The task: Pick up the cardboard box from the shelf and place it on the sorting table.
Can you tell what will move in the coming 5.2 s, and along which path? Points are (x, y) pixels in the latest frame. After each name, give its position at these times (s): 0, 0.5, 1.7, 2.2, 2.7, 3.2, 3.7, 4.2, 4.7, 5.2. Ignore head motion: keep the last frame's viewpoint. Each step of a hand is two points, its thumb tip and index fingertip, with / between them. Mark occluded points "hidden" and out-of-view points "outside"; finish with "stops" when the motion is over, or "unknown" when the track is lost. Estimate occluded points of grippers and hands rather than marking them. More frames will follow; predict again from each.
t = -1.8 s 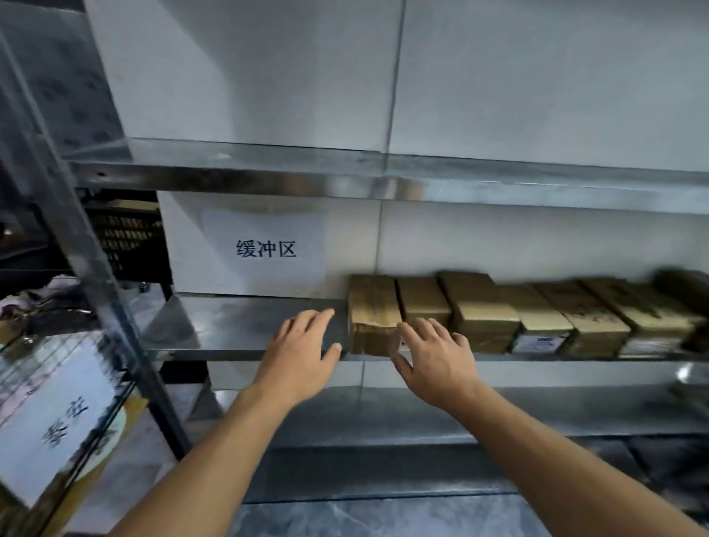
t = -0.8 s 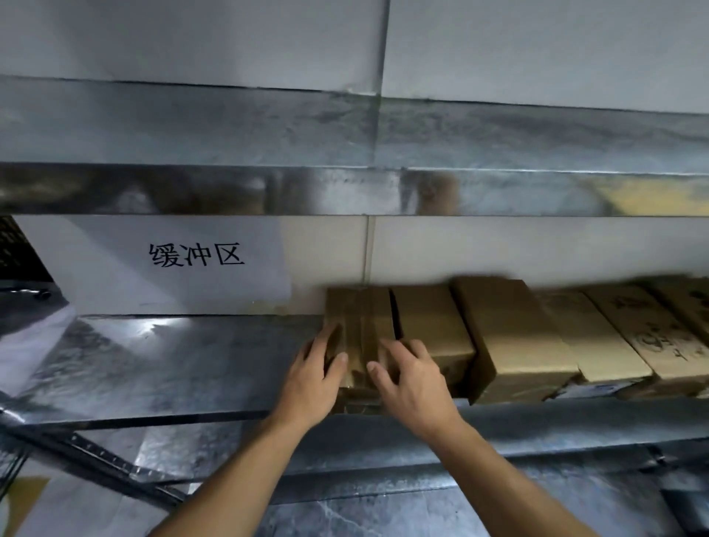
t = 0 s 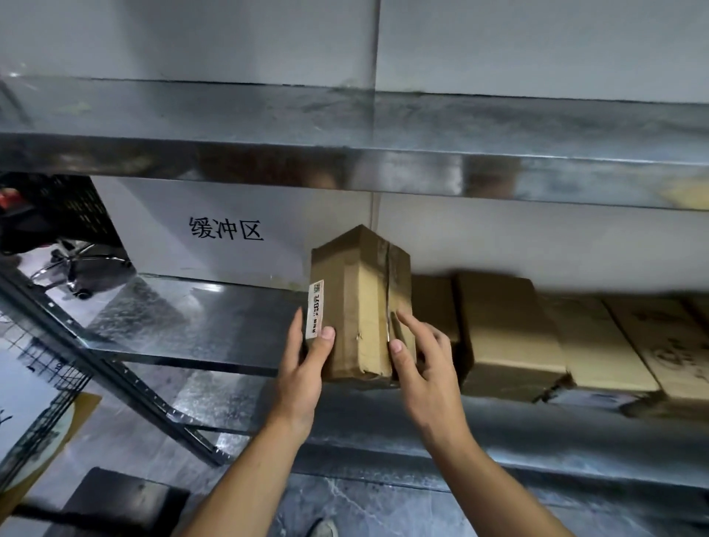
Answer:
taped cardboard box with green note: (360, 307) (513, 314) (454, 323) (167, 364) outside outside outside outside outside outside
left hand: (337, 327)/(314, 299) (448, 324)/(455, 308) (432, 388)/(411, 335) outside unknown
right hand: (393, 339)/(395, 311) (553, 359)/(554, 334) (480, 383)/(512, 321) (185, 408)/(213, 328) outside outside outside outside outside outside

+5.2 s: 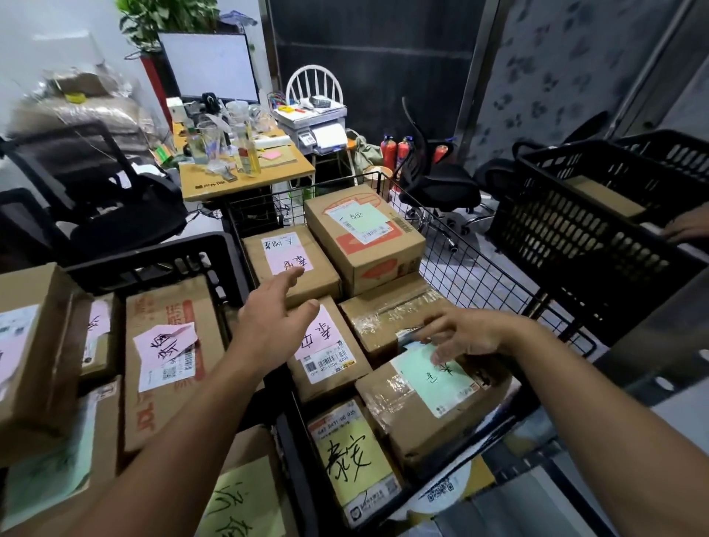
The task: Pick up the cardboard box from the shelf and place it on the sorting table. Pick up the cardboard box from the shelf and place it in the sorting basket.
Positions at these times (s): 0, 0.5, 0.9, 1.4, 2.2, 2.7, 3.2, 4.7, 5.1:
left hand: (317, 296)/(302, 262) (325, 301)/(313, 262) (386, 362)/(394, 301) outside unknown
right hand: (430, 363)/(411, 332) (420, 360)/(410, 323) (471, 385)/(497, 339) outside unknown

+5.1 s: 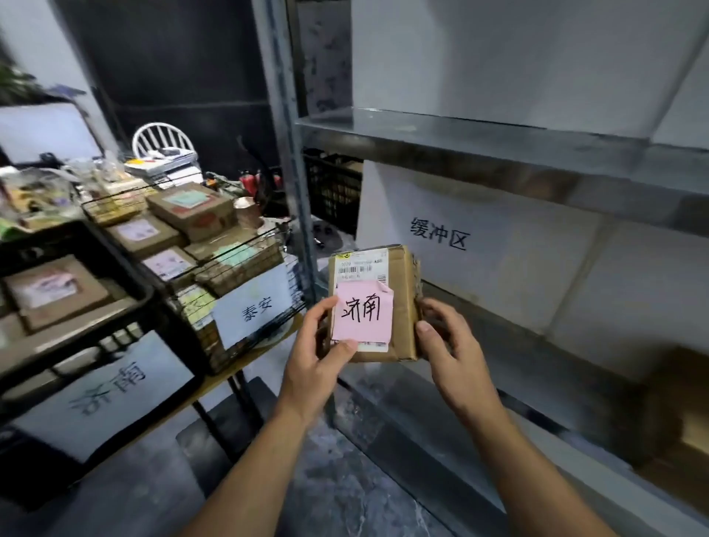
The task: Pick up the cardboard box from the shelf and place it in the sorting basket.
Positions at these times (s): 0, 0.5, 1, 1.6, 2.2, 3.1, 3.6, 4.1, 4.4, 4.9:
small cardboard box with pink note: (374, 303) (199, 298) (54, 279) (16, 254) outside stops
left hand: (358, 341)/(341, 299) (163, 337)/(147, 295) (23, 327)/outside outside outside outside (96, 259)/(106, 235) (308, 327)/(326, 292) (471, 420)/(496, 378) (671, 518)/(699, 473)
right hand: (418, 322)/(417, 297) (198, 312)/(235, 275) (68, 287)/(89, 250) (19, 242)/(46, 230) (2, 251)/(22, 241) (31, 265)/(57, 249) (166, 261)/(196, 245) (382, 359)/(418, 348) (579, 505)/(632, 494) outside

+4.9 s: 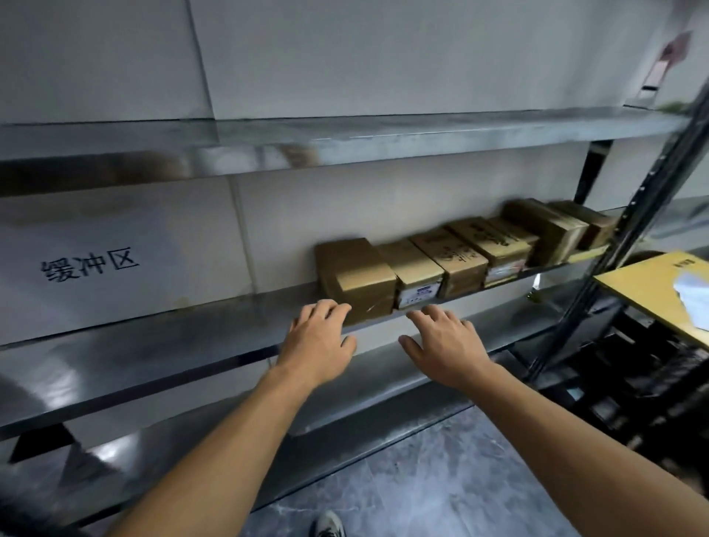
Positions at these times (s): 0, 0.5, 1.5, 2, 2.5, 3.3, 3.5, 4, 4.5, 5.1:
larger cardboard box with pale green note: (356, 278) (354, 267) (369, 252) (367, 271) (317, 292) outside outside hidden hidden hidden
left hand: (354, 329)/(349, 299) (356, 275)/(350, 263) (339, 271)/(318, 251) (358, 298)/(332, 284) (289, 326)/(236, 329) outside unknown
right hand: (398, 334)/(407, 310) (377, 274)/(384, 267) (397, 252)/(395, 243) (398, 270)/(386, 260) (354, 299)/(347, 274) outside outside unknown

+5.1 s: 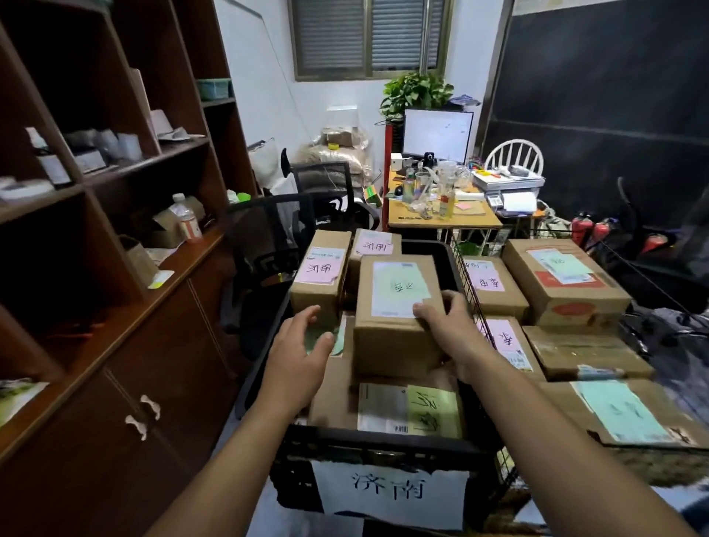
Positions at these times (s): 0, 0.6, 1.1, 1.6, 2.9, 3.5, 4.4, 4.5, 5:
larger cardboard box with pale green note: (399, 310) (375, 302) (383, 303) (389, 301) stops
left hand: (326, 332)/(319, 303) (328, 315)/(319, 291) (329, 319)/(322, 287) (331, 361)/(340, 323) unknown
right hand: (417, 303)/(437, 292) (389, 303)/(413, 287) (392, 298)/(422, 294) (409, 378)/(441, 349) unknown

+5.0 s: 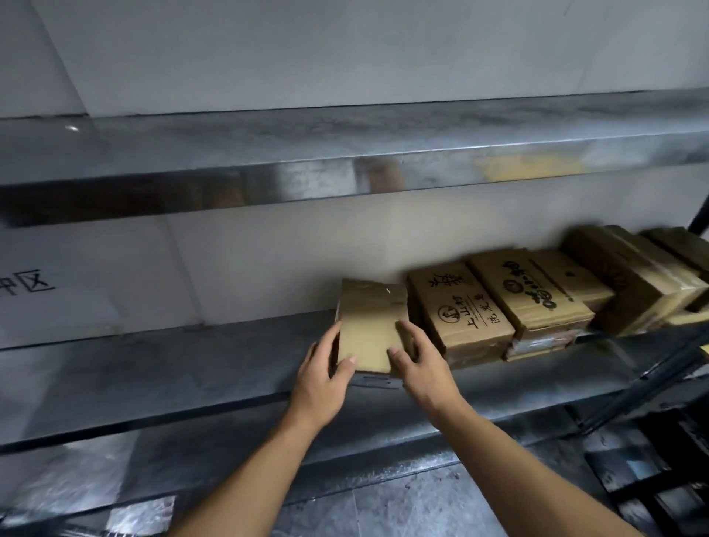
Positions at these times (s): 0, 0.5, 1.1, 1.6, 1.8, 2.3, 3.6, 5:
cardboard box with pink note and printed white tape: (372, 330) (352, 359) (258, 418) outside outside hidden hidden hidden
left hand: (350, 355)/(343, 322) (339, 400)/(300, 362) (218, 482)/(185, 456) outside outside unknown
right hand: (391, 347)/(399, 318) (391, 387)/(383, 355) (305, 447)/(305, 387) outside outside unknown

